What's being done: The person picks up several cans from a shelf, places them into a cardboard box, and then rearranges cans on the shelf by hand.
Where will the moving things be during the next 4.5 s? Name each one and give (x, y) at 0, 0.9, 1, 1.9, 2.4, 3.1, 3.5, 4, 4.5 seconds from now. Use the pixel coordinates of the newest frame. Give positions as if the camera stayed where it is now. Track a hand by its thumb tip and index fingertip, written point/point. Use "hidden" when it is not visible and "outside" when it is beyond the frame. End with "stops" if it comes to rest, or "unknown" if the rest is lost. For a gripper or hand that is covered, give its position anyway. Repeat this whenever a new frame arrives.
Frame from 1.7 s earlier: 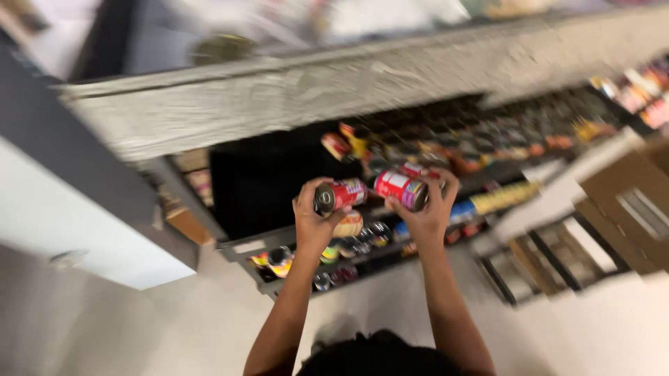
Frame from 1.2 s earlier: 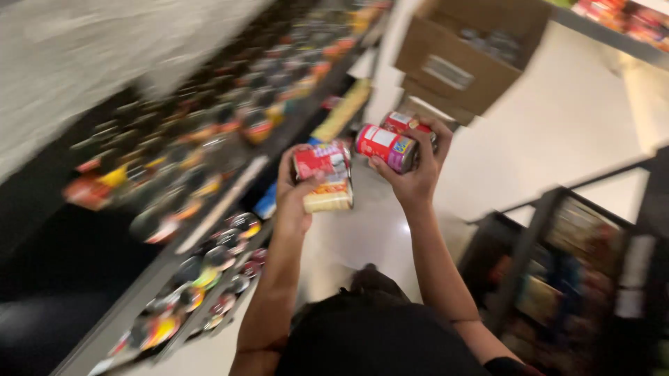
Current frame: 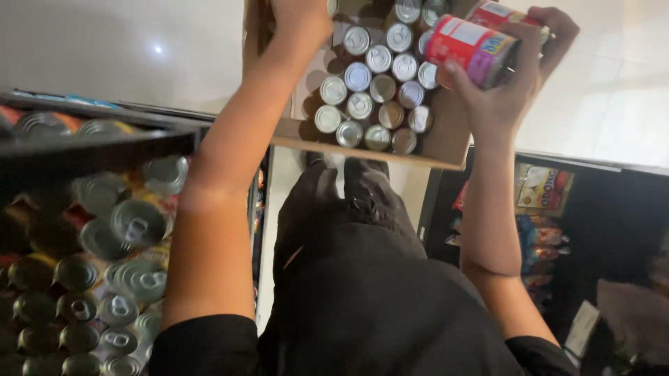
red and purple can: (470, 50) (370, 3) (368, 12) (339, 13) (325, 17) hidden hidden hidden hidden
red and orange can: (506, 21) outside outside (387, 14) (389, 15) hidden hidden hidden hidden
red labeled can: hidden (330, 43) (328, 45) (308, 59) (308, 59) (308, 59) (308, 59) hidden hidden
right hand: (448, 66)/(499, 35) (355, 28)/outside (359, 29)/outside (391, 20)/outside outside outside (306, 31)/(304, 15) (353, 116)/(328, 96) (345, 305)/(319, 312)

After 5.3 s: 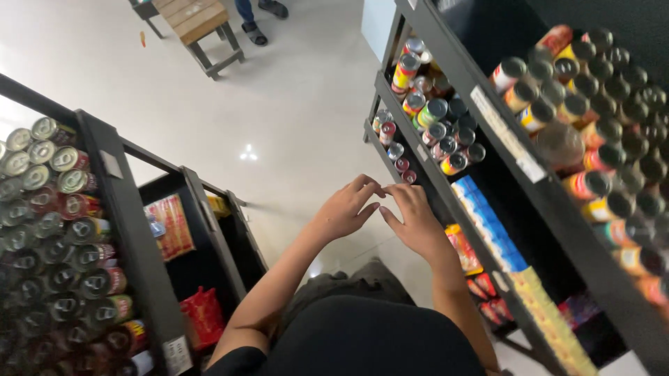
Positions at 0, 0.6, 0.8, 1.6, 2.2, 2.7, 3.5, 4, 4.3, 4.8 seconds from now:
red and cream can: (552, 42) (552, 42) (552, 42) (552, 42) (552, 42) (552, 42) (552, 42) (552, 42) (552, 42) (574, 48)
left hand: (378, 208)/(381, 197) (404, 139)/(404, 116) (404, 121)/(405, 99) (314, 47)/(315, 26) (318, 30)/(320, 14) (328, 31)/(330, 22) (450, 63)/(474, 30) (488, 74)/(492, 58) (484, 67)/(471, 64) (493, 52)/(498, 39)
right hand: (382, 211)/(385, 188) (418, 140)/(419, 109) (415, 120)/(416, 89) (314, 45)/(311, 22) (320, 31)/(315, 7) (349, 32)/(349, 22) (480, 107)/(499, 92) (506, 90)/(530, 76) (505, 45)/(520, 36) (540, 53)/(553, 43)

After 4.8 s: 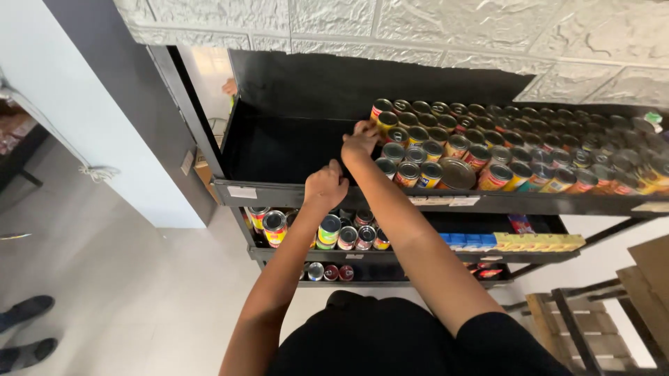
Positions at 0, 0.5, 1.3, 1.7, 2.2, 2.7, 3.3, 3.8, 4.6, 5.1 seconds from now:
red and cream can: (365, 129) (343, 163) hidden hidden hidden hidden (264, 300) outside outside outside
white labeled can: (385, 169) (384, 170) (384, 172) (377, 172) (367, 171) (355, 170) (256, 271) outside outside (461, 355)
yellow labeled can: (393, 154) (393, 154) hidden hidden (384, 157) (359, 145) (239, 246) outside (304, 372) (448, 326)
orange labeled can: (408, 174) (408, 174) (401, 176) (398, 177) (397, 173) (401, 168) (293, 243) outside (367, 331) (526, 318)
red and purple can: hidden hidden hidden hidden hidden (406, 151) (291, 213) (164, 354) (337, 313) (507, 291)
left hand: (345, 179)/(336, 170) (355, 182)/(340, 149) (382, 190)/(392, 150) (386, 174)/(387, 143) (383, 172)/(376, 142) (359, 158)/(346, 132) (221, 260)/(230, 243) outside outside (448, 343)/(416, 328)
right hand: (350, 146)/(346, 135) (343, 172)/(341, 143) (387, 187)/(405, 153) (387, 189)/(401, 155) (385, 188)/(395, 162) (399, 172)/(413, 154) (297, 243)/(300, 213) (206, 374)/(176, 343) (368, 335)/(337, 311) (517, 327)/(505, 294)

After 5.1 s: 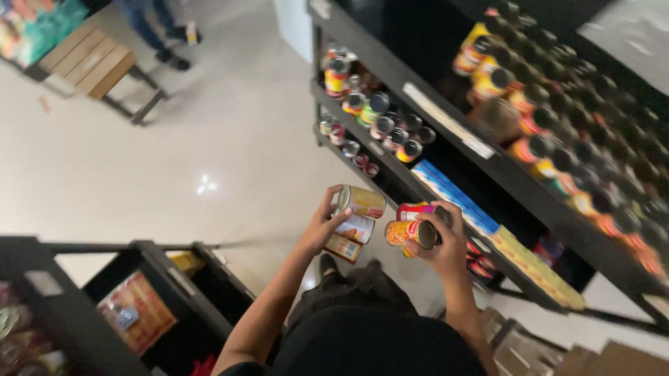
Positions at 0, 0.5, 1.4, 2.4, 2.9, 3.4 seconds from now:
red and cream can: (344, 247) (493, 337) hidden hidden outside outside
white labeled can: (354, 228) (510, 329) hidden hidden (638, 373) outside
yellow labeled can: (362, 202) (527, 309) outside hidden hidden hidden
orange labeled can: (411, 234) outside outside outside outside outside
red and purple can: (422, 214) outside outside outside outside outside
left hand: (351, 211)/(345, 189) (511, 315)/(515, 284) outside outside/(646, 371) outside outside
right hand: (403, 241)/(421, 218) outside outside outside outside outside

